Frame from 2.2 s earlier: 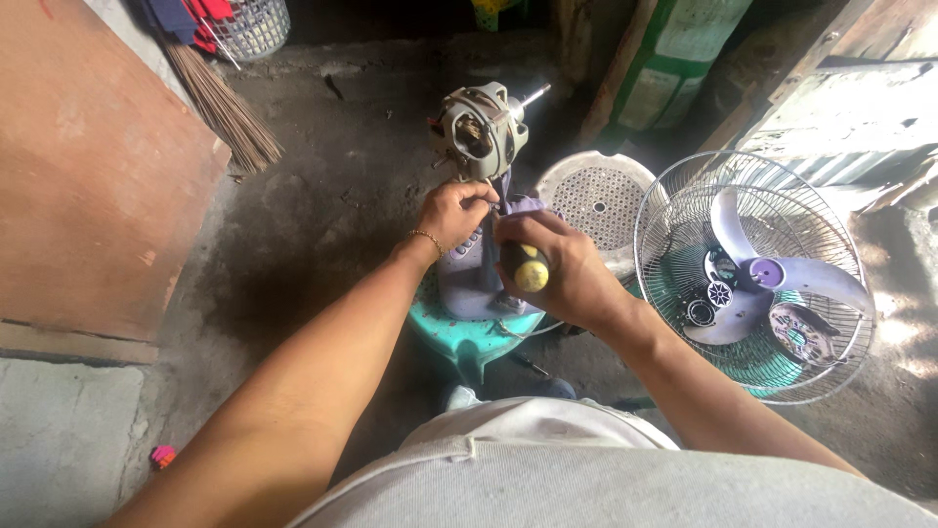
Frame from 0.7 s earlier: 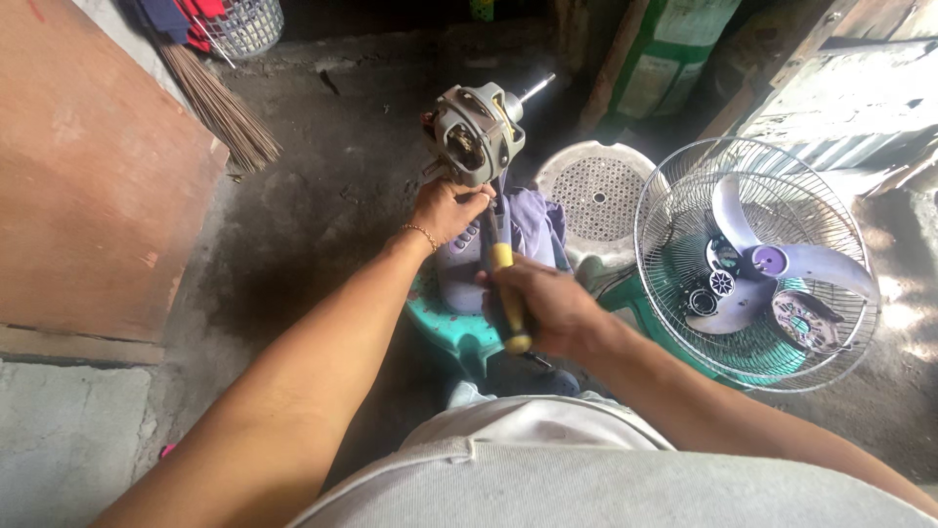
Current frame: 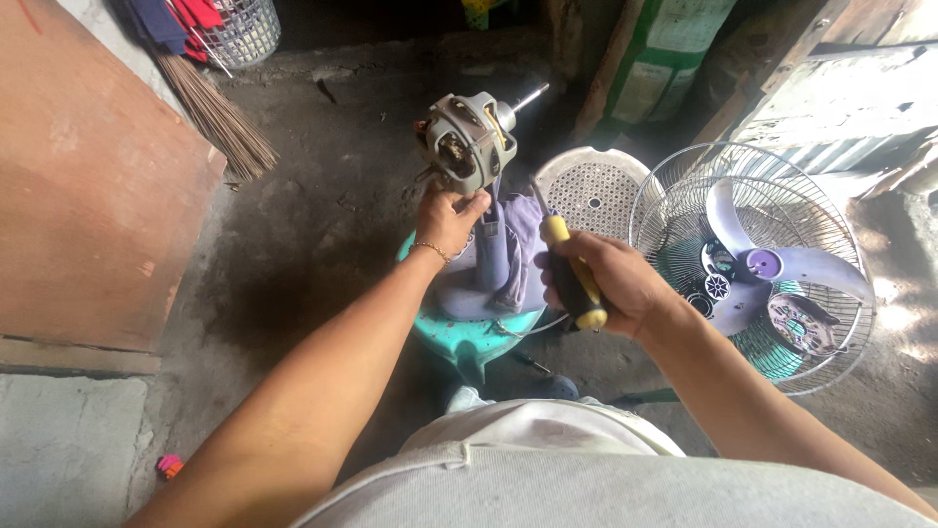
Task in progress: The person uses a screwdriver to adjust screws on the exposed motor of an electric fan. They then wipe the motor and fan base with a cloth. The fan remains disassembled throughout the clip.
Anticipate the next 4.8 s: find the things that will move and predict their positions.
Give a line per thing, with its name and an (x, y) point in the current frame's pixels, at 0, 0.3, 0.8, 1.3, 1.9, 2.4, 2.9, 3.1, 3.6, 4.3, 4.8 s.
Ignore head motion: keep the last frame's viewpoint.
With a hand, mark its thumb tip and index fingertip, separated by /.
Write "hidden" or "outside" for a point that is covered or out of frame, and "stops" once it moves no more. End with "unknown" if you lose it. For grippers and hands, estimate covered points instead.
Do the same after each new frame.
yellow and black screwdriver: (566, 261) (567, 258) (543, 250) (518, 275) (521, 267) (535, 288) (551, 277) (576, 271) (536, 203) (511, 199) (503, 196)
left hand: (486, 200)/(479, 196) (445, 196)/(443, 204) (469, 218)/(477, 202) (493, 220)/(489, 209) (490, 216)/(487, 206) (488, 210)/(481, 205) (491, 204)/(479, 198) (487, 197)/(477, 189) (486, 196)/(402, 136) (538, 224)/(438, 163) (492, 189)/(499, 92)
right hand: (566, 245)/(547, 253) (562, 233)/(552, 226) (547, 227)/(519, 241) (513, 248)/(500, 252) (520, 240)/(507, 247) (510, 250)/(500, 258) (545, 290)/(528, 243) (564, 270)/(553, 227) (498, 251)/(506, 194) (492, 252)/(504, 206) (486, 246)/(502, 191)

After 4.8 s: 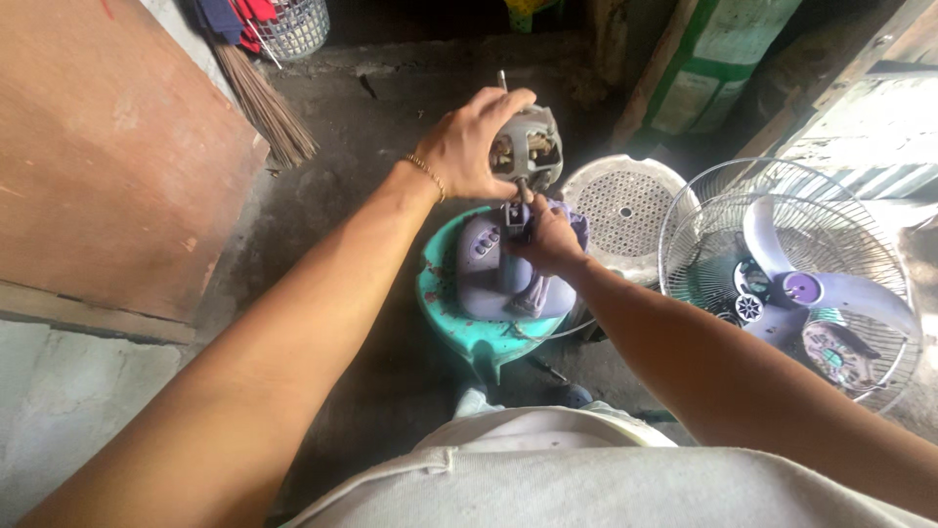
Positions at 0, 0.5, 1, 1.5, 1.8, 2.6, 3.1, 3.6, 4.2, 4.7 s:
yellow and black screwdriver: (529, 199) (535, 196) (533, 202) (532, 208) (538, 215) (541, 216) (545, 221) (570, 242) (604, 294) (611, 242)
purple fan body with exposed motor: (516, 208) (510, 204) (508, 201) (509, 204) (514, 203) (513, 203) (519, 207) (514, 228) stops
left hand: (518, 193)/(532, 95) (511, 185)/(526, 98) (507, 172)/(519, 95) (510, 157)/(510, 79) (538, 107)/(514, 91) (541, 115)/(518, 99) (547, 111)/(506, 57) (445, 223)/(445, 235) (568, 329)/(558, 308) (577, 320)/(542, 296)
right hand: (508, 249)/(528, 194) (506, 250)/(530, 196) (507, 251)/(527, 197) (504, 256)/(526, 204) (499, 255)/(531, 215) (500, 257)/(530, 224) (501, 261)/(541, 211) (527, 281)/(552, 241) (594, 304)/(594, 310) (596, 267)/(606, 247)

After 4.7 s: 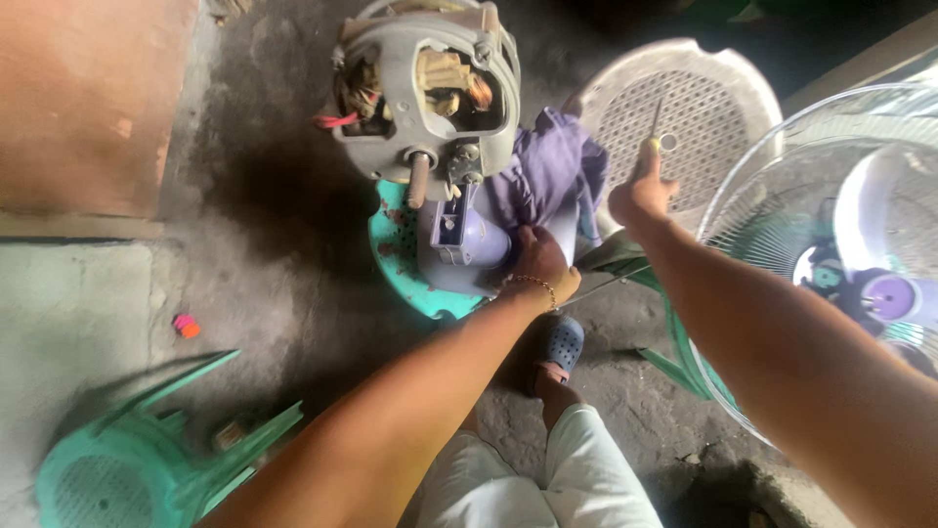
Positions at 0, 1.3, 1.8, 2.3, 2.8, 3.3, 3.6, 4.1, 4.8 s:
yellow and black screwdriver: (651, 150) hidden (658, 216) stops
purple cloth: (551, 170) (620, 176) (572, 299) (590, 216) (585, 214) (486, 349) (525, 255) (539, 235) (585, 315)
purple fan body with exposed motor: (454, 198) (454, 198) (504, 241) (514, 235) (506, 235) (427, 341) stops
left hand: (575, 265)/(538, 223) (565, 331)/(570, 293) (534, 255)/(497, 190) (554, 243)/(531, 191) (554, 240)/(522, 192) (510, 315)/(509, 253) (544, 238)/(534, 184) (565, 230)/(569, 188) (545, 194)/(507, 143)
right hand: (621, 182)/(642, 154) (663, 147)/(662, 123) (607, 270)/(579, 228) (535, 246)/(549, 209) (538, 239)/(551, 229) (537, 263)/(544, 258) (563, 238)/(575, 183) (559, 249)/(583, 188) (722, 249)/(730, 214)

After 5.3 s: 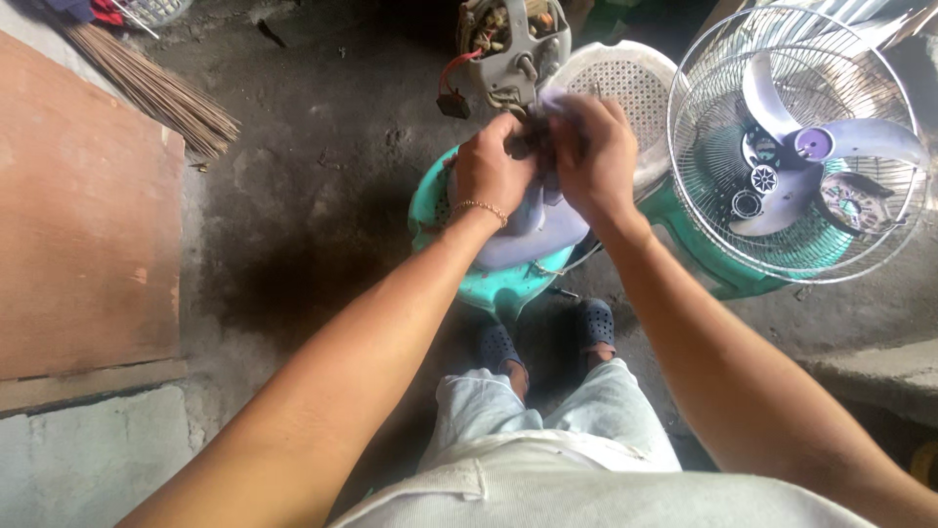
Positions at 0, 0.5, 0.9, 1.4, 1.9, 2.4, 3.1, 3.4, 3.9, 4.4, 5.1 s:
purple cloth: (557, 147) (578, 169) (552, 155) (561, 167) (527, 143) (514, 163) (534, 162) (538, 167) (576, 162) (573, 187) (567, 189)
purple fan body with exposed motor: (519, 125) (520, 125) (520, 120) (511, 129) (500, 123) (505, 115) (518, 126) (518, 124) (524, 133) (521, 127) (520, 125)
left hand: (535, 153)/(525, 133) (534, 151)/(532, 131) (536, 157)/(530, 130) (470, 9)/outside (502, 0)/(486, 16) (495, 8)/outside (505, 7)/outside (505, 6)/outside (441, 29)/(430, 14) (443, 32)/(430, 6) (448, 44)/(459, 29)
right hand: (570, 102)/(575, 82) (584, 83)/(598, 86) (564, 132)/(551, 115) (589, 77)/(588, 68) (524, 93)/(552, 59) (518, 95)/(541, 102) (549, 72)/(572, 74) (551, 53)/(571, 92) (567, 88)/(561, 64) (558, 55)/(578, 73) (540, 80)/(572, 81)

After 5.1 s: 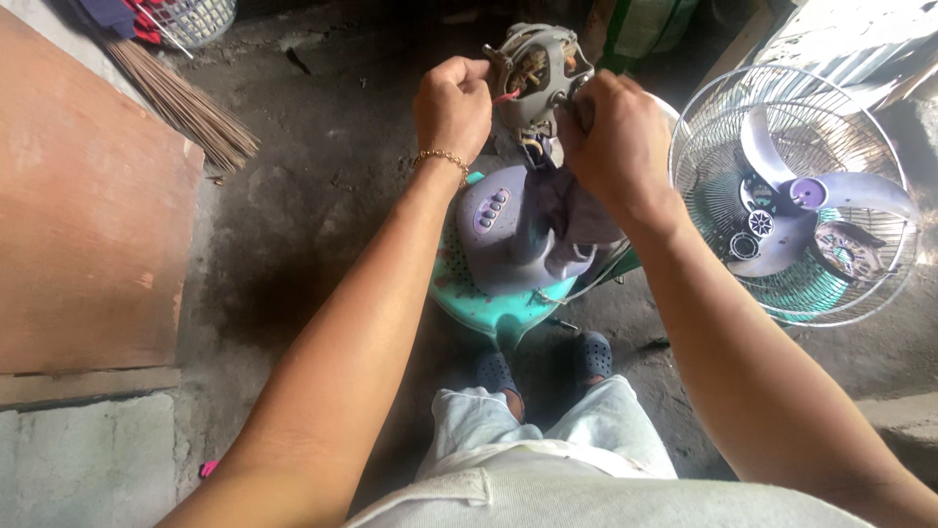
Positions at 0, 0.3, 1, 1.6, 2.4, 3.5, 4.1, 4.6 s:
purple cloth: (580, 214) (580, 232) (584, 219) (582, 216) (584, 221) hidden (583, 169) (539, 220)
purple fan body with exposed motor: (538, 154) (539, 152) (541, 152) (539, 153) (539, 150) (527, 169) (514, 195) (503, 201)
left hand: (476, 80)/(486, 67) (478, 81)/(491, 69) (473, 82)/(491, 67) (481, 89)/(493, 67) (478, 110)/(487, 84) (524, 114)/(476, 59) (506, 218)/(458, 181) (536, 223)/(503, 209)
right hand: (559, 114)/(588, 116) (570, 96)/(575, 134) (579, 79)/(590, 118) (573, 101)/(600, 99) (572, 85)/(590, 84) unknown

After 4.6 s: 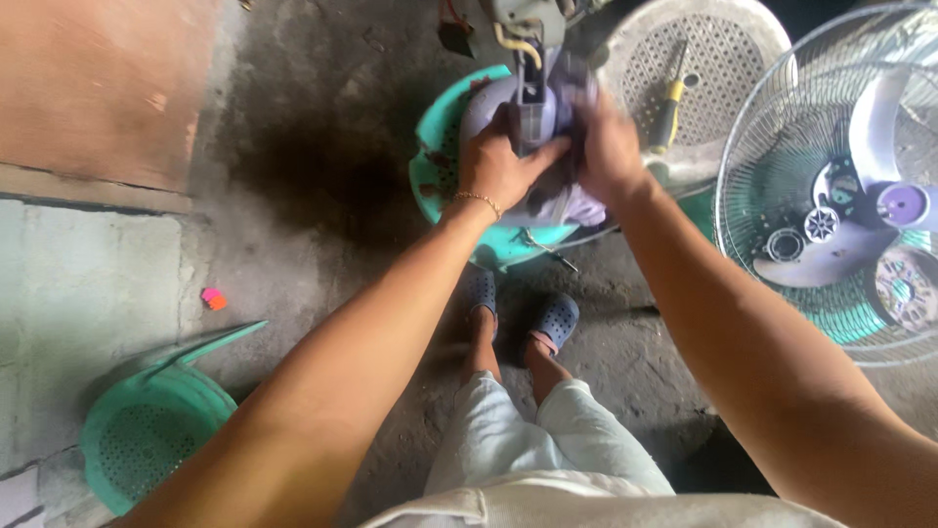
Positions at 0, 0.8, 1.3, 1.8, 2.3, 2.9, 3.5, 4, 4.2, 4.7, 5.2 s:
purple cloth: (575, 139) (591, 158) (610, 71) (606, 147) (617, 110) (613, 148) (560, 242) (491, 218) (413, 194) (472, 235) (463, 218)
purple fan body with exposed motor: (532, 103) (526, 111) (520, 112) (521, 106) (530, 120) (533, 97) (565, 96) (574, 114) (574, 114) (576, 117) (559, 134)
left hand: (562, 144)/(532, 113) (568, 139)/(545, 116) (563, 144)/(539, 143) (561, 142)/(539, 143) (569, 151)/(543, 148) (570, 132)/(550, 123) (592, 143)/(569, 117) (467, 205)/(467, 188) (468, 164)/(449, 138) (541, 256)/(568, 233) (501, 206)/(493, 192)
right hand: (578, 106)/(562, 100) (563, 198)/(560, 152) (605, 109)/(597, 94) (573, 226)/(552, 211) (568, 161)/(566, 139) (575, 192)/(560, 186) (479, 247)/(469, 229) (553, 204)/(549, 187) (569, 183)/(594, 134) (534, 168)/(552, 129) (587, 221)/(594, 160)

